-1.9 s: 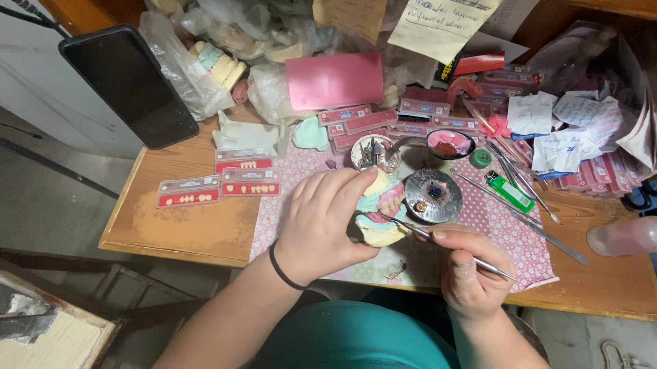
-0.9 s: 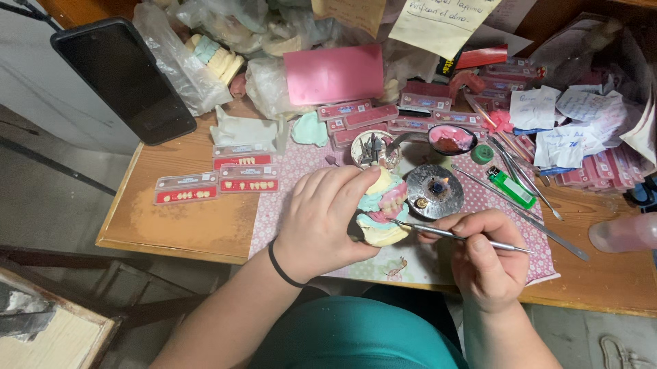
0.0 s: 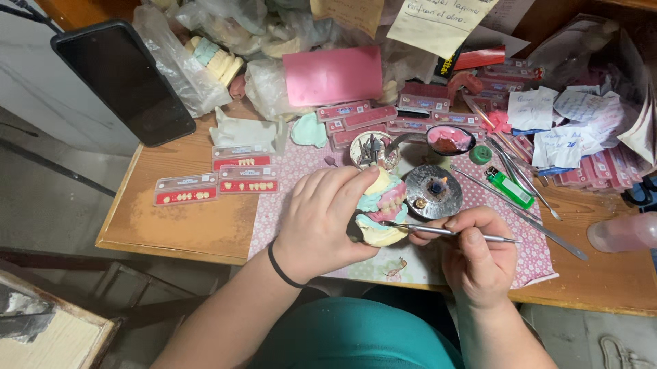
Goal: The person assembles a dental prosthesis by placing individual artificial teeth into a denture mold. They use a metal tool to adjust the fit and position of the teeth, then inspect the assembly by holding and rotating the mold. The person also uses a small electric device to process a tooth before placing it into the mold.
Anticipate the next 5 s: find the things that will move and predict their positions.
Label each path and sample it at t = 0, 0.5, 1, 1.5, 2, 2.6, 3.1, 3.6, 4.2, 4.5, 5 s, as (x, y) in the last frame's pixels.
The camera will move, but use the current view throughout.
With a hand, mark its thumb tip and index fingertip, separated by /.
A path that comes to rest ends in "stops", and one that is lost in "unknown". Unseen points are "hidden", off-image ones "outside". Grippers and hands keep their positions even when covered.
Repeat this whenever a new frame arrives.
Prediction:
dental articulator with plaster casts and wax dentures: (381, 207) (380, 207) (379, 206) (379, 206) (379, 213) (369, 220) stops
metal wax carving tool: (449, 233) (496, 221) (509, 210) (523, 204) (500, 196) (424, 244) (426, 233) stops
left hand: (378, 236)/(373, 173) (373, 238)/(374, 174) (373, 239)/(371, 174) (379, 242)/(371, 172) (382, 245)/(373, 181) (374, 253)/(367, 175) (370, 248)/(376, 176) (374, 250)/(377, 177) (377, 251)/(379, 176) (372, 250)/(378, 177) (373, 247)/(373, 176)
right hand: (467, 232)/(452, 228) (524, 221)/(497, 217) (512, 207)/(500, 201) (539, 214)/(522, 197) (503, 214)/(502, 213) (398, 267)/(422, 229) (392, 260)/(423, 229) (394, 259)/(423, 230) stops

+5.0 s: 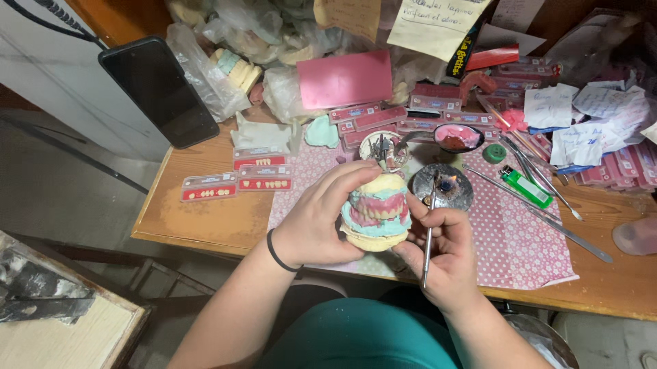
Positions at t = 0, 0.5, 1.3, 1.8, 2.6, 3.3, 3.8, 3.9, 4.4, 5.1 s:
dental articulator with plaster casts and wax dentures: (377, 211) (380, 209) (350, 209) (325, 192) (326, 195) (326, 192) (327, 190) (327, 189) (325, 184) (325, 184)
metal wax carving tool: (429, 229) (425, 222) (415, 226) (403, 225) (411, 228) (412, 231) (412, 230) (412, 230) (443, 241) (508, 222)
small artificial tooth: hidden hidden hidden hidden hidden (372, 240) (372, 240) (372, 239) (367, 215) (369, 217)
left hand: (377, 241)/(376, 172) (389, 243)/(377, 176) (328, 188)/(335, 144) (310, 172)/(270, 143) (313, 202)/(293, 185) (376, 239)/(378, 236) (376, 238)/(376, 236) (378, 238)/(376, 237) (363, 219)/(362, 214) (372, 220)/(363, 214)
right hand: (400, 250)/(426, 225) (385, 260)/(418, 218) (377, 274)/(408, 225) (369, 252)/(398, 225) (381, 251)/(405, 231) (381, 248)/(404, 230) (380, 249)/(404, 229) (381, 249)/(403, 230) (413, 241)/(427, 228) (502, 231)/(495, 232)

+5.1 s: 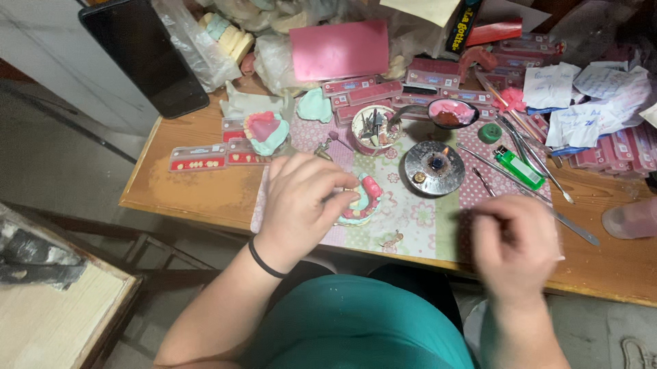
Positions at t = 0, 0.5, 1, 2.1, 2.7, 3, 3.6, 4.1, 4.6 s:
metal wax carving tool: (495, 197) (473, 262) hidden hidden hidden hidden hidden hidden hidden
small artificial tooth: (357, 190) (283, 245) (103, 338) hidden outside outside outside outside outside
dark electric rotary handpiece: hidden outside outside (31, 340) outside outside outside (73, 365) (79, 358)
left hand: (360, 193)/(352, 187) (276, 262)/(276, 253) outside/(71, 367) outside outside outside outside outside outside
right hand: (490, 208)/(483, 208) (292, 253)/(294, 259) (128, 323)/(135, 327) outside outside outside outside outside outside

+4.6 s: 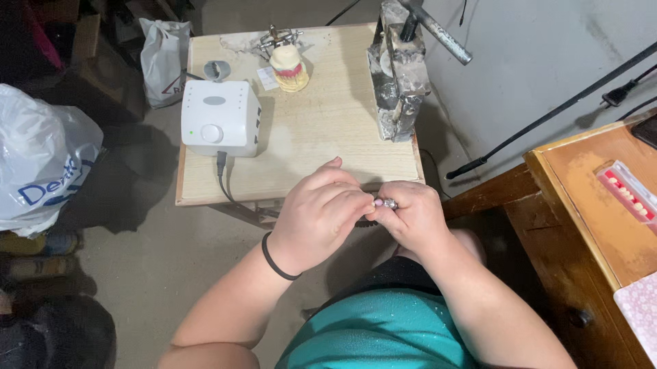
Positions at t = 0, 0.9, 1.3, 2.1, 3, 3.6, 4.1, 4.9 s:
small artificial tooth: (374, 203) (373, 206) (375, 214) (381, 217) (380, 224) (377, 218) stops
dark electric rotary handpiece: (393, 205) (411, 207) (412, 214) (422, 213) (426, 217) (415, 217) (415, 214) (408, 213)
left hand: (374, 205)/(371, 205) (374, 207)/(374, 196) (372, 216)/(373, 210) (379, 219)/(380, 214) (382, 222)/(376, 222) (385, 222)/(375, 216) (385, 223)/(376, 215) (381, 218)/(374, 213)
right hand: (367, 203)/(383, 207) (373, 212)/(374, 203) (374, 219)/(375, 210) (377, 221)/(379, 215) (382, 229)/(385, 225) (372, 227)/(398, 228) (374, 218)/(399, 224) (374, 218)/(400, 223)

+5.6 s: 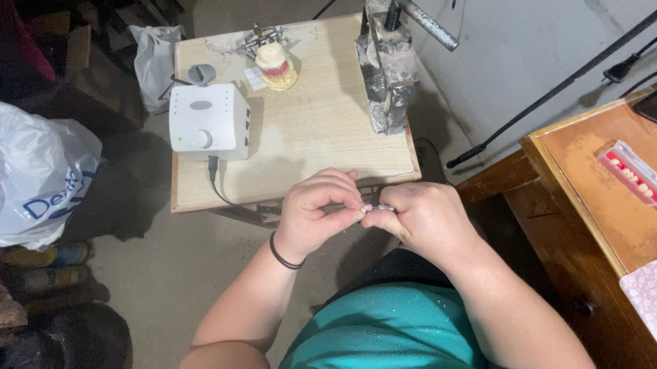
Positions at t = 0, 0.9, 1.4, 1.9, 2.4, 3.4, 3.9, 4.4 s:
dark electric rotary handpiece: (390, 209) (387, 210) (388, 209) (389, 209) (389, 209) (401, 203) (397, 199) (403, 185)
left hand: (368, 212)/(362, 209) (370, 214)/(363, 210) (370, 214)/(364, 210) (371, 213)/(363, 209) (370, 213)/(363, 209) (364, 202)/(363, 203) (369, 210)/(366, 208) (271, 161)/(271, 159)
right hand: (362, 218)/(391, 214) (358, 217)/(386, 217) (362, 214)/(388, 217) (361, 211)/(388, 214) (362, 216)/(390, 212) (367, 207)/(374, 208) (374, 211)/(372, 210) (377, 188)/(396, 194)

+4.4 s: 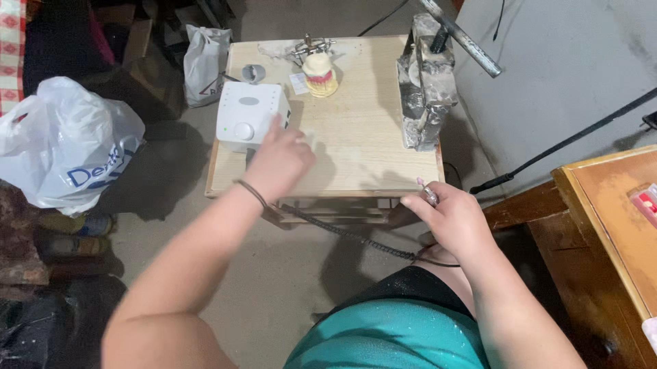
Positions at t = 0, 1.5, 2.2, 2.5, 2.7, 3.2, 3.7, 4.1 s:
small artificial tooth: hidden (524, 250) outside outside outside outside outside outside
dark electric rotary handpiece: (432, 200) (356, 149) stops
left hand: (307, 161)/(307, 160) (521, 260)/(525, 255) outside outside outside outside outside outside
right hand: (408, 199)/(425, 208) (519, 256)/(512, 256) outside outside outside outside outside outside

